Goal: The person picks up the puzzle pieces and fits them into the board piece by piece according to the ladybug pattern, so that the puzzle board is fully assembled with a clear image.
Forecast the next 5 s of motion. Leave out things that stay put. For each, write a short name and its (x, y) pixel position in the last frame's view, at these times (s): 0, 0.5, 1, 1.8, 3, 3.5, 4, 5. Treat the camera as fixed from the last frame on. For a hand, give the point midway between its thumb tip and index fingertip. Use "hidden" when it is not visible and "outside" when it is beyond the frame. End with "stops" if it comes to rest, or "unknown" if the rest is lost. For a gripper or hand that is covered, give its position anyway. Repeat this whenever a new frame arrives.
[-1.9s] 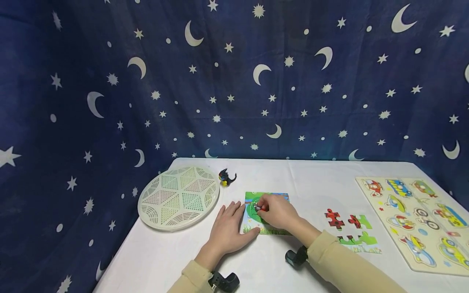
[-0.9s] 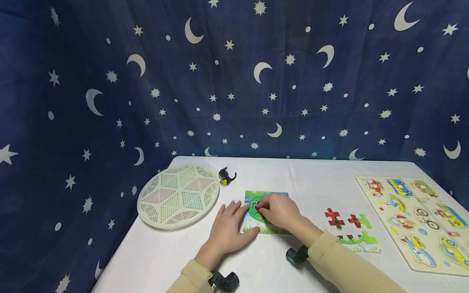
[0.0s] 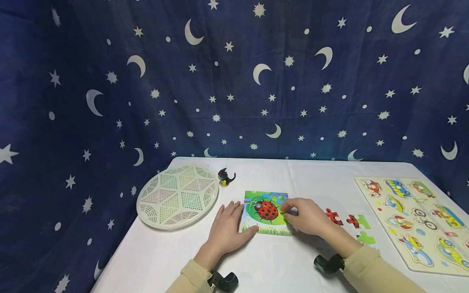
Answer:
red black-spotted puzzle piece: (333, 216) hidden hidden (332, 218) (325, 214) (312, 211) (299, 213) (273, 209)
right hand: (285, 216) (303, 216) (317, 212) (333, 222) (325, 216) (311, 214) (298, 215) (277, 212)

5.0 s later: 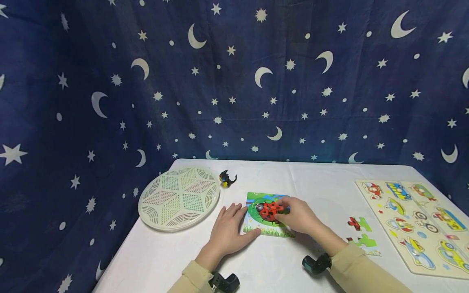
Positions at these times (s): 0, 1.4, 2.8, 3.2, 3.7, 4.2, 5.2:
right hand: (278, 213) (269, 215) (270, 216) (277, 211) (303, 213) (335, 214) (362, 224)

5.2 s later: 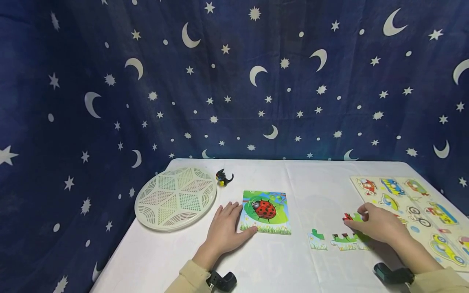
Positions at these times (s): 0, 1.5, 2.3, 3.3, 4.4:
red and light green puzzle piece: (353, 219) (323, 216) (301, 213) (279, 211) (278, 210)
right hand: (357, 220) (328, 217) (305, 216) (287, 212) (283, 211)

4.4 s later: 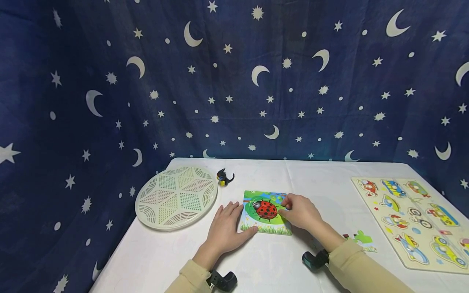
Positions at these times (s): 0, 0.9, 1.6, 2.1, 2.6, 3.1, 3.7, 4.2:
green and white corner puzzle piece: (318, 241) (318, 241) (318, 239) (318, 240) (316, 239) (305, 233) (290, 221) (276, 220)
right hand: (284, 211) (299, 218) (315, 236) (320, 243) (318, 242) (304, 233) (291, 223) (280, 225)

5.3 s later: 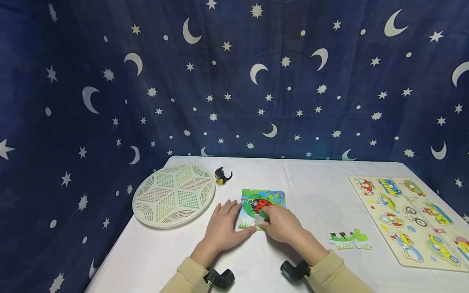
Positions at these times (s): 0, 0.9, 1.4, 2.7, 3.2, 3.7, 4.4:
green and white corner puzzle piece: (261, 217) (257, 217) (251, 216) (248, 219) stops
right hand: (264, 226) (258, 221) (257, 220) (252, 216) (256, 217) (275, 214) (316, 226)

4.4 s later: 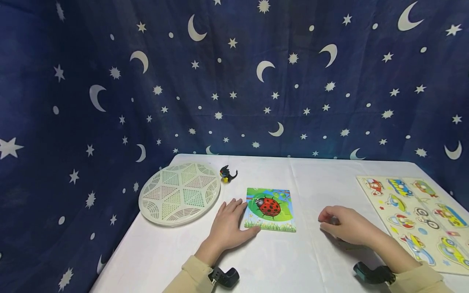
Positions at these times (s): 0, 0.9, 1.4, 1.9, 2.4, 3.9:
puzzle piece with ladybug legs and grass: hidden (348, 240) (345, 239) (332, 232) (321, 232) (292, 220)
right hand: (322, 227) (347, 245) (343, 242) (331, 233) (323, 233) (294, 221)

